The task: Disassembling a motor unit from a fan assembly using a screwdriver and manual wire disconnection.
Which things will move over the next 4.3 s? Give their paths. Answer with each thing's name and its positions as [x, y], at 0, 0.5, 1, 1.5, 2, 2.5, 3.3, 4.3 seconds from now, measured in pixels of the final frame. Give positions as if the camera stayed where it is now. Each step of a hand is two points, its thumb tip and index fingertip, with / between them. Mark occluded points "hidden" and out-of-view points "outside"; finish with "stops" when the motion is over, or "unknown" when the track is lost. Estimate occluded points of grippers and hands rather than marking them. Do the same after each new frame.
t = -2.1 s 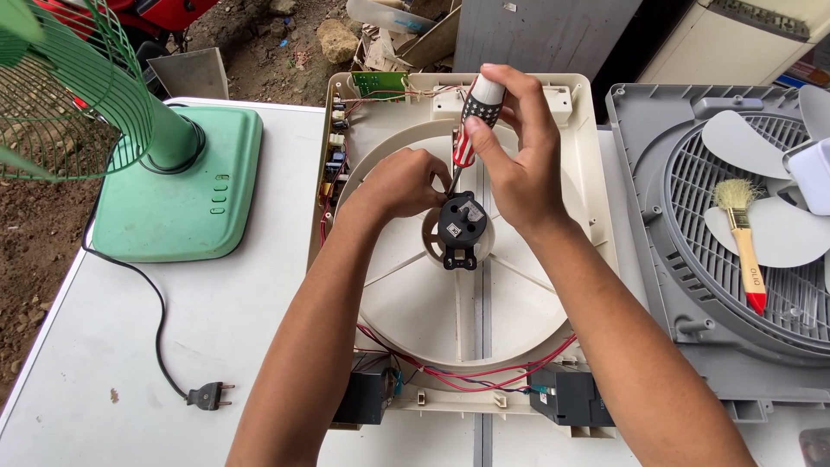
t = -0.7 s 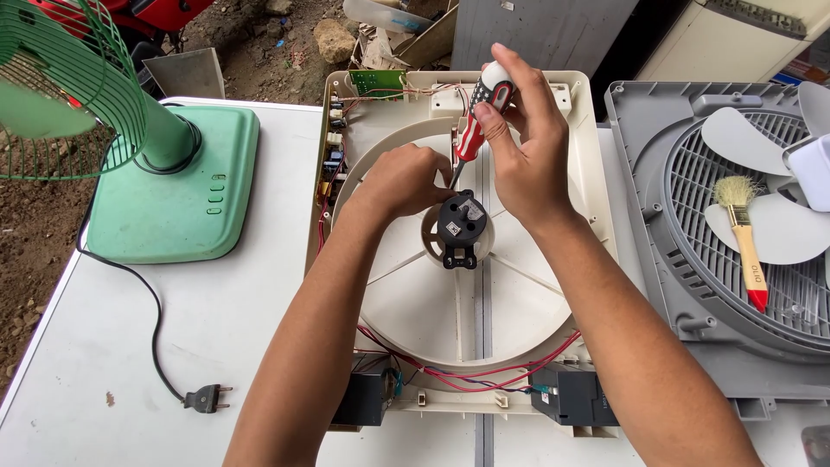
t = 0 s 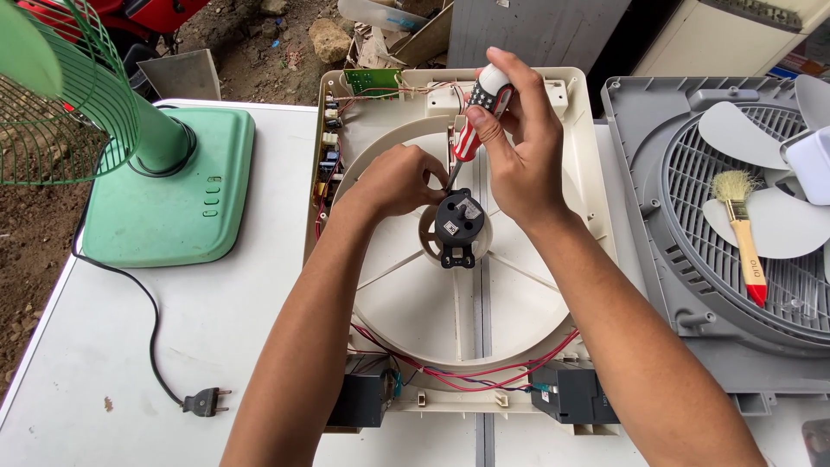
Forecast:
stars-and-stripes screwdriver: [471, 130] [538, 94] [580, 96] [681, 151] [742, 206] outside outside [517, 236]
black fan motor: [458, 223] [458, 223] [458, 223] [458, 223] [458, 223] [458, 223] [458, 223] [426, 169]
small metal screw: [447, 191] [455, 164] [458, 165] [461, 165] hidden hidden hidden hidden
left hand: [443, 200]/[446, 190] [454, 171]/[453, 171] [439, 144]/[445, 160] [467, 145]/[478, 148] [610, 128]/[620, 125] outside [813, 143]/outside [457, 197]/[413, 158]
right hand: [475, 106]/[489, 58] [578, 50]/[623, 9] [642, 58]/[672, 42] [770, 119]/[803, 101] [827, 184]/outside outside outside [500, 236]/[503, 212]

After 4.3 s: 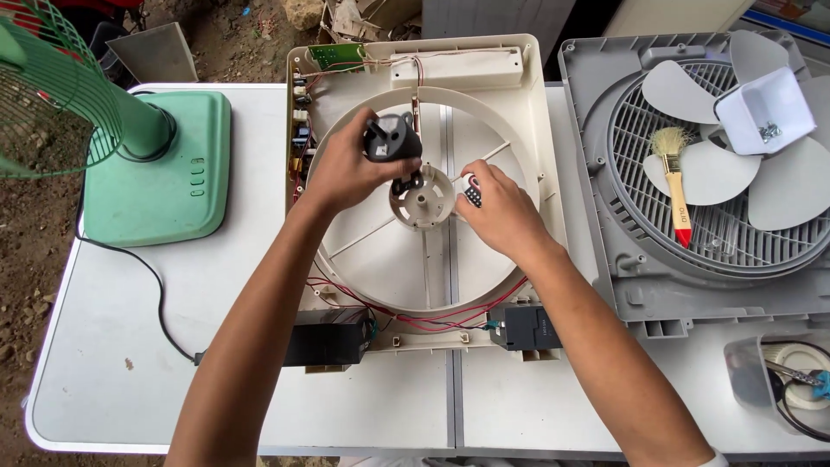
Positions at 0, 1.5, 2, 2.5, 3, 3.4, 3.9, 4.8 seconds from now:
stars-and-stripes screwdriver: [477, 198] [477, 191] [448, 123] [438, 125] [432, 136] [451, 134] [437, 126] [475, 180]
black fan motor: [392, 143] [342, 124] [363, 139] [342, 124] [351, 121] [356, 120] [360, 123] [364, 129]
red and black motor wire: [416, 109] [416, 109] [417, 132] [413, 138] stops
left hand: [419, 167]/[380, 133] [371, 110]/[345, 110] [385, 129]/[363, 128] [359, 106]/[340, 109] [377, 109]/[353, 106] [379, 106]/[357, 99] [379, 102]/[364, 107] [373, 105]/[362, 111]
right hand: [462, 199]/[465, 178] [449, 198]/[457, 181] [423, 128]/[428, 116] [416, 131]/[420, 123] [410, 144]/[423, 139] [421, 138]/[423, 129] [416, 133]/[419, 134] [450, 147]/[452, 152]

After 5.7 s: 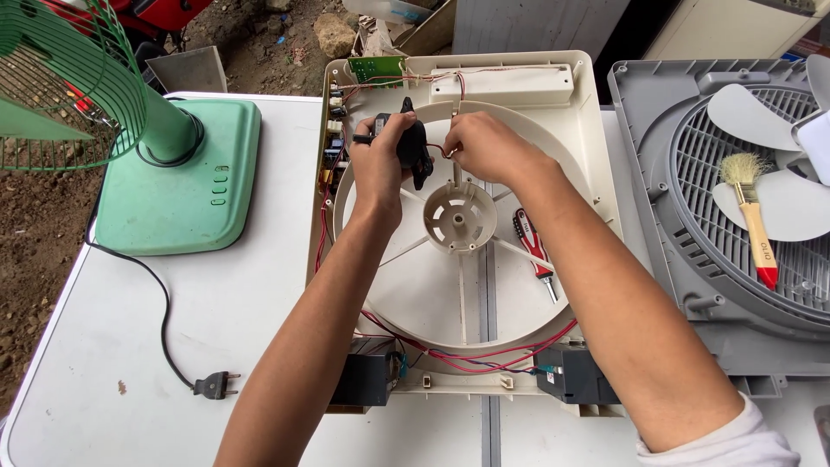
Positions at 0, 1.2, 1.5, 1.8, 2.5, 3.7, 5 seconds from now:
black fan motor: [403, 140] [394, 135] [407, 142] [412, 187] [422, 202] [410, 199] [395, 174]
left hand: [418, 114]/[401, 120] [414, 112]/[391, 115] [428, 124]/[405, 125] [444, 162]/[420, 155] [457, 225]/[449, 183] [454, 200]/[447, 166] [433, 168]/[425, 140]
right hand: [460, 155]/[447, 156] [454, 150]/[444, 150] [455, 155]/[447, 156] [453, 151]/[445, 147] [462, 146]/[454, 140] [448, 159]/[457, 142] [456, 148]/[460, 150]

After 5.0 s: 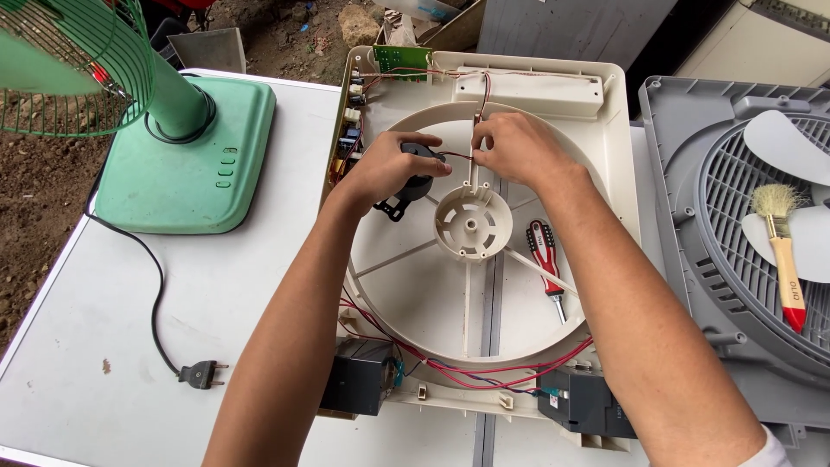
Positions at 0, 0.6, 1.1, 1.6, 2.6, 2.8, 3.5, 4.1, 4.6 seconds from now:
stars-and-stripes screwdriver: [547, 269] [547, 269] [547, 269] [547, 269] [547, 269] [547, 269] [559, 242] [548, 124] [534, 118]
black fan motor: [409, 175] [419, 158] [410, 133] [456, 203] [469, 217] [462, 229] stops
red and black motor wire: [471, 157] [470, 152] [474, 152] [478, 159] [488, 157] [488, 157] [469, 168] [471, 169] [470, 161]
left hand: [449, 173]/[442, 142] [460, 148]/[449, 116] [441, 104]/[422, 81] [492, 225]/[482, 200] [496, 240]/[473, 211] [495, 201]/[472, 196] [467, 165]/[454, 164] [465, 174]/[455, 179] [468, 176]/[462, 170]
right hand: [474, 153]/[477, 155] [476, 154]/[468, 149] [488, 151]/[476, 145] [471, 156]/[470, 155] [701, 220]/[688, 219] [665, 235]/[651, 239] [550, 220]/[574, 184] [522, 118]/[529, 120] [498, 92]/[520, 96]

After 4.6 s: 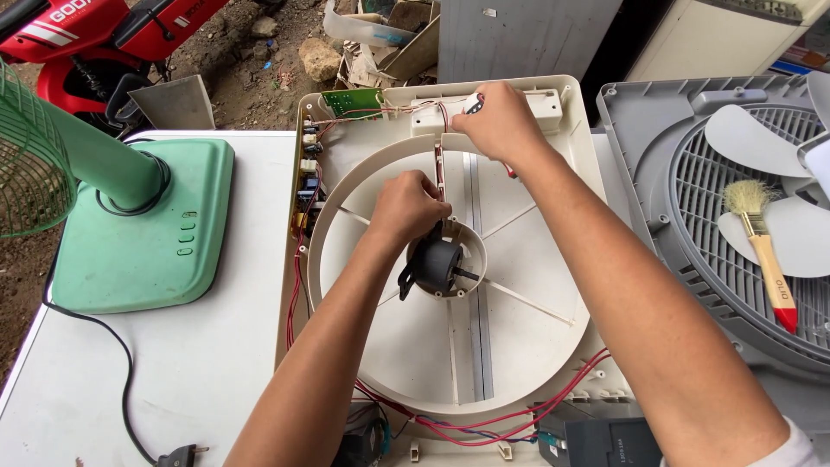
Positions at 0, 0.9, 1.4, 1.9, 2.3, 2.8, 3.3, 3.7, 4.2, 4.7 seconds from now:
stars-and-stripes screwdriver: [498, 145] [465, 123] [465, 123] [480, 150] [488, 148] [474, 131] [487, 151] [495, 148] [495, 152] [490, 154]
red and black motor wire: [441, 195] [439, 175] [440, 174] [440, 175] [440, 183] [440, 176] stops
left hand: [441, 209]/[435, 202] [432, 201]/[431, 199] [431, 195]/[426, 210] [432, 195]/[428, 199] [432, 198]/[430, 202] [434, 197]/[431, 201] [439, 191]/[431, 198] [430, 185]/[434, 179] [425, 190]/[432, 182] [415, 188]/[432, 177]
right hand: [458, 124]/[480, 126] [460, 126]/[450, 123] [461, 127]/[452, 127] [440, 140]/[443, 137] [447, 176]/[434, 132] [443, 138]/[450, 137] [446, 154]/[447, 153] stops

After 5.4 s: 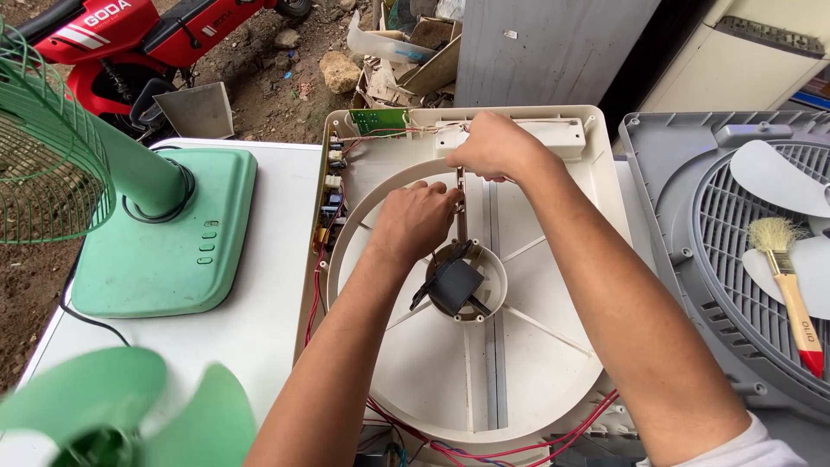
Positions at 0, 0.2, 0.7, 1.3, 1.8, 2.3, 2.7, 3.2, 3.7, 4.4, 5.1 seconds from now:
stars-and-stripes screwdriver: [506, 163] [501, 164] [492, 159] [517, 164] [505, 167] [520, 170] [519, 172] [507, 170] [515, 175] [526, 160] [500, 139]
red and black motor wire: [460, 195] [461, 194] [460, 204] [459, 205] [458, 201] [461, 200] [459, 202] [460, 200] [458, 196] [458, 179] [459, 175]
left hand: [448, 208]/[450, 203] [453, 212]/[454, 199] [435, 208]/[433, 206] [429, 210]/[429, 205] [456, 203]/[452, 188] [453, 204]/[455, 191] [455, 203]/[450, 198] [457, 211]/[438, 185] [456, 200]/[445, 192] [456, 195]/[450, 180] [452, 199]/[447, 185]
right hand: [458, 164]/[476, 171] [453, 165]/[480, 172] [454, 166]/[480, 175] [468, 156]/[485, 160] [462, 164]/[486, 155] [462, 171]/[480, 169] [462, 178]/[480, 171] [470, 171]/[482, 161] [458, 171]/[474, 169] [484, 135]/[482, 134] [466, 133]/[465, 130]

